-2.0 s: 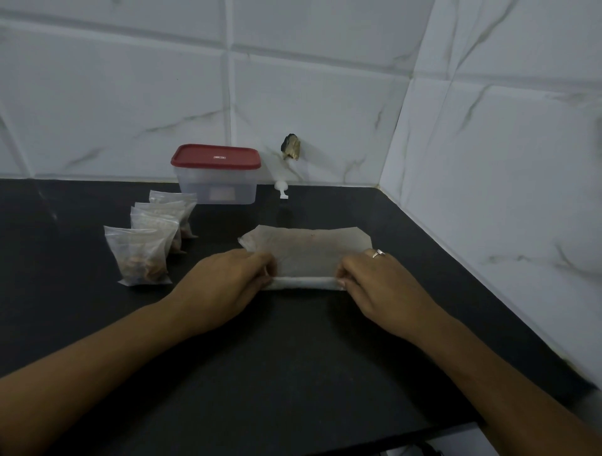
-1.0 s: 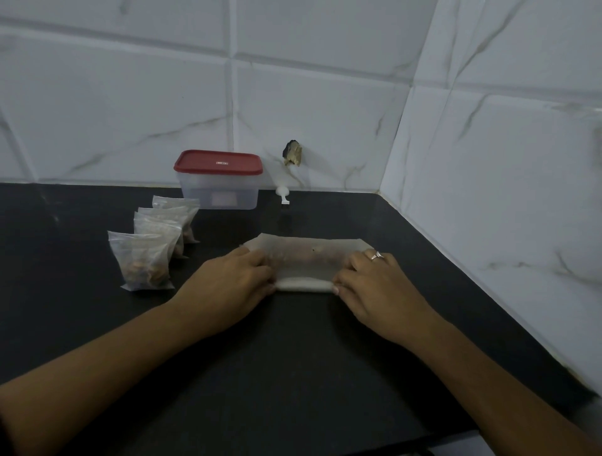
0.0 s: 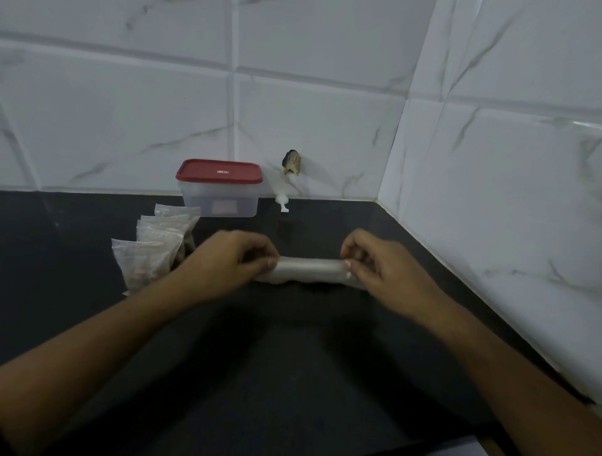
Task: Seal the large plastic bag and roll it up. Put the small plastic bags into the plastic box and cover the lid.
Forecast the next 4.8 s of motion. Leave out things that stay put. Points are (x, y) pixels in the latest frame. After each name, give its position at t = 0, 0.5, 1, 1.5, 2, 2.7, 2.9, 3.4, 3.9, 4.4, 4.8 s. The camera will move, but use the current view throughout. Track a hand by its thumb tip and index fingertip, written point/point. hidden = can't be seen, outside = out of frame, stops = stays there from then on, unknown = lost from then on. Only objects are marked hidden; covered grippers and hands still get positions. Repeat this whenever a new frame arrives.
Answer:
large plastic bag of nuts: (309, 271) (306, 281) (305, 293) (311, 275) (343, 270) (353, 275) stops
clear plastic box: (221, 197) (221, 197) (221, 197) (221, 197) (221, 197) (221, 197) (221, 197) (230, 192) (271, 269) (276, 287) (280, 275)
red plastic lid: (220, 171) (220, 171) (220, 171) (220, 171) (220, 171) (220, 171) (220, 171) (227, 160) (274, 224) (276, 241) (284, 206)
left hand: (273, 260)/(280, 257) (278, 289)/(281, 281) (280, 280)/(275, 267) (294, 244)/(284, 244) (341, 259)/(339, 241) (302, 191)/(292, 173) (235, 165)/(216, 159) (207, 146)/(206, 171) (233, 239)/(232, 210) (255, 285)/(223, 212) (257, 293)/(234, 214)
right hand: (347, 262)/(344, 261) (338, 288)/(336, 293) (335, 285)/(336, 281) (343, 279)/(346, 274) (365, 267)/(362, 269) (306, 215)/(321, 199) (259, 181)/(270, 170) (258, 179)/(265, 163) (322, 257)/(319, 226) (330, 272)/(321, 246) (342, 191)/(341, 218)

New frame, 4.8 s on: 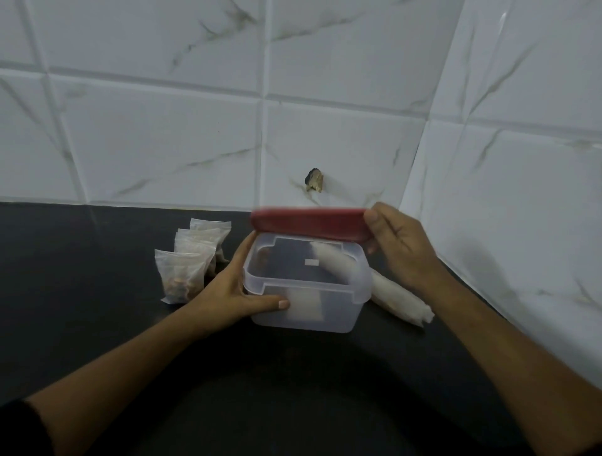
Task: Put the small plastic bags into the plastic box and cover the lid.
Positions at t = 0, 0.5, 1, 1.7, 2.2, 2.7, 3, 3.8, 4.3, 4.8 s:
large plastic bag of nuts: (378, 286) (378, 286) (378, 286) (378, 286) (378, 286) (378, 286) (361, 290) (344, 223) (308, 242) (302, 273)
red plastic lid: (312, 223) (325, 202) (191, 188) (48, 309) (70, 315) stops
left hand: (284, 304)/(264, 229) (287, 238)/(256, 177) (187, 175)/(188, 156) (49, 293)/(25, 290) (117, 221)/(117, 200) (362, 224)/(368, 219) (343, 253)/(347, 254) (325, 208)/(309, 203) (284, 235)/(272, 226) (283, 260)/(275, 257)
right hand: (366, 210)/(364, 235) (373, 193)/(361, 193) (240, 169)/(248, 126) (80, 301)/(90, 286) (137, 213)/(135, 202) (383, 265)/(384, 268) (388, 292)/(387, 286) (368, 225)/(374, 221) (335, 242)/(330, 239) (323, 266)/(324, 265)

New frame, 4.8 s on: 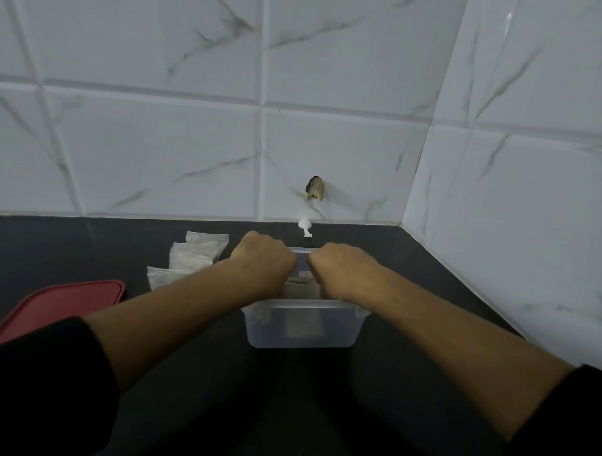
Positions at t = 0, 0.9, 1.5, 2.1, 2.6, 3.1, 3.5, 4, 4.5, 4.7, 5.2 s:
large plastic bag of nuts: (302, 291) (296, 327) stops
small plastic bag of nuts: (166, 277) (174, 291) (264, 224) (275, 290) (274, 297) (274, 297) (274, 297) (274, 297) hidden hidden hidden
small plastic bag of nuts: (188, 262) (188, 262) (188, 262) (177, 282) (242, 217) (314, 288) (315, 295) stops
small plastic bag of nuts: (196, 250) (196, 250) (196, 250) (196, 250) (196, 250) (194, 270) (191, 272) (243, 213) (277, 285) (272, 289) (270, 292)
small plastic bag of nuts: (210, 241) (210, 241) (210, 241) (210, 241) (210, 241) (210, 241) (210, 241) (210, 241) (206, 254) (206, 259) (267, 217)
left hand: (282, 275)/(275, 271) (167, 287)/(172, 274) (185, 225)/(197, 218) (177, 264)/(179, 260) (227, 194)/(233, 192) (187, 261)/(185, 238) (176, 271)/(186, 250) (224, 194)/(224, 192) (199, 251)/(190, 229) (199, 244)/(199, 241) (243, 188)/(241, 188)
right hand: (326, 281)/(326, 280) (208, 255)/(213, 246) (263, 232)/(264, 229) (277, 303)/(278, 296) (246, 228)/(248, 220) (316, 301)/(313, 298) (288, 270)/(290, 251) (237, 225)/(239, 207) (284, 299)/(281, 296) (275, 293)/(292, 275) (271, 221)/(272, 212)

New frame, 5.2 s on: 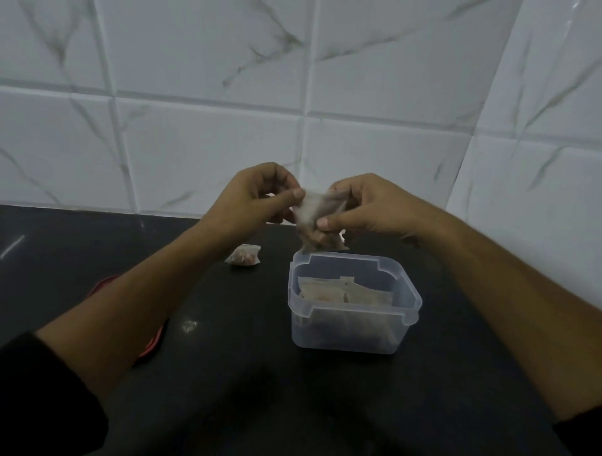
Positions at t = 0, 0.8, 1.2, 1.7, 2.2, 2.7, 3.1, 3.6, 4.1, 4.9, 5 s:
clear plastic box: (351, 305) (351, 305) (351, 305) (351, 305) (351, 305) (351, 305) (351, 305) (351, 305) (351, 305) (348, 320) (347, 320)
red plastic lid: (146, 338) (146, 338) (146, 338) (146, 338) (146, 338) (146, 338) (106, 322) (176, 204) (356, 276) stops
small plastic bag of nuts: (320, 221) (349, 287) (359, 291) hidden hidden hidden hidden hidden hidden hidden hidden
small plastic bag of nuts: (244, 256) (246, 254) (265, 223) (339, 278) (336, 295) hidden hidden hidden hidden hidden hidden
left hand: (298, 193)/(296, 193) (241, 261)/(227, 253) (264, 223)/(260, 215) (321, 254)/(319, 259) (328, 273)/(328, 272) (186, 255)/(197, 243) (89, 307)/(92, 288) (125, 176)/(157, 173) (288, 220)/(307, 241) (307, 255)/(315, 261) (302, 240)/(310, 263)
right hand: (323, 225)/(322, 217) (346, 300)/(343, 298) (325, 251)/(331, 239) (335, 278)/(346, 267) (348, 287)/(339, 292) (229, 262)/(226, 269) (150, 312)/(174, 318) (255, 212)/(243, 186) (396, 307)/(376, 287) (387, 257)/(383, 260) (386, 237)/(378, 253)

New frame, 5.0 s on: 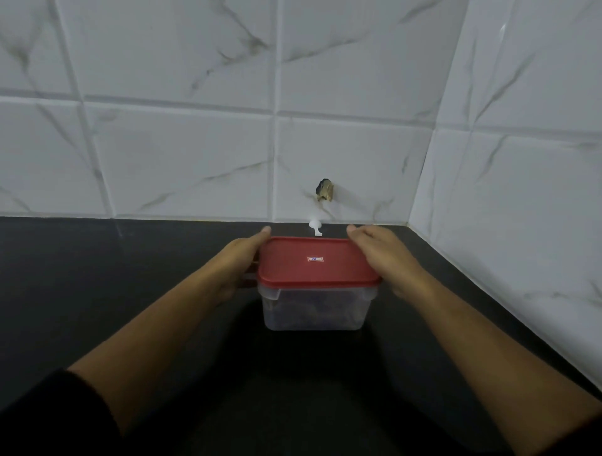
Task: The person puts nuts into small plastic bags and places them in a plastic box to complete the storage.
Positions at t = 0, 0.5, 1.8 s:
clear plastic box: (316, 303) (315, 303) (274, 215)
red plastic lid: (317, 261) (316, 261) (273, 178)
left hand: (272, 231)/(280, 252) (269, 233)/(275, 231) (226, 178)/(235, 193)
right hand: (350, 224)/(344, 240) (356, 235)/(351, 243) (310, 194)/(298, 196)

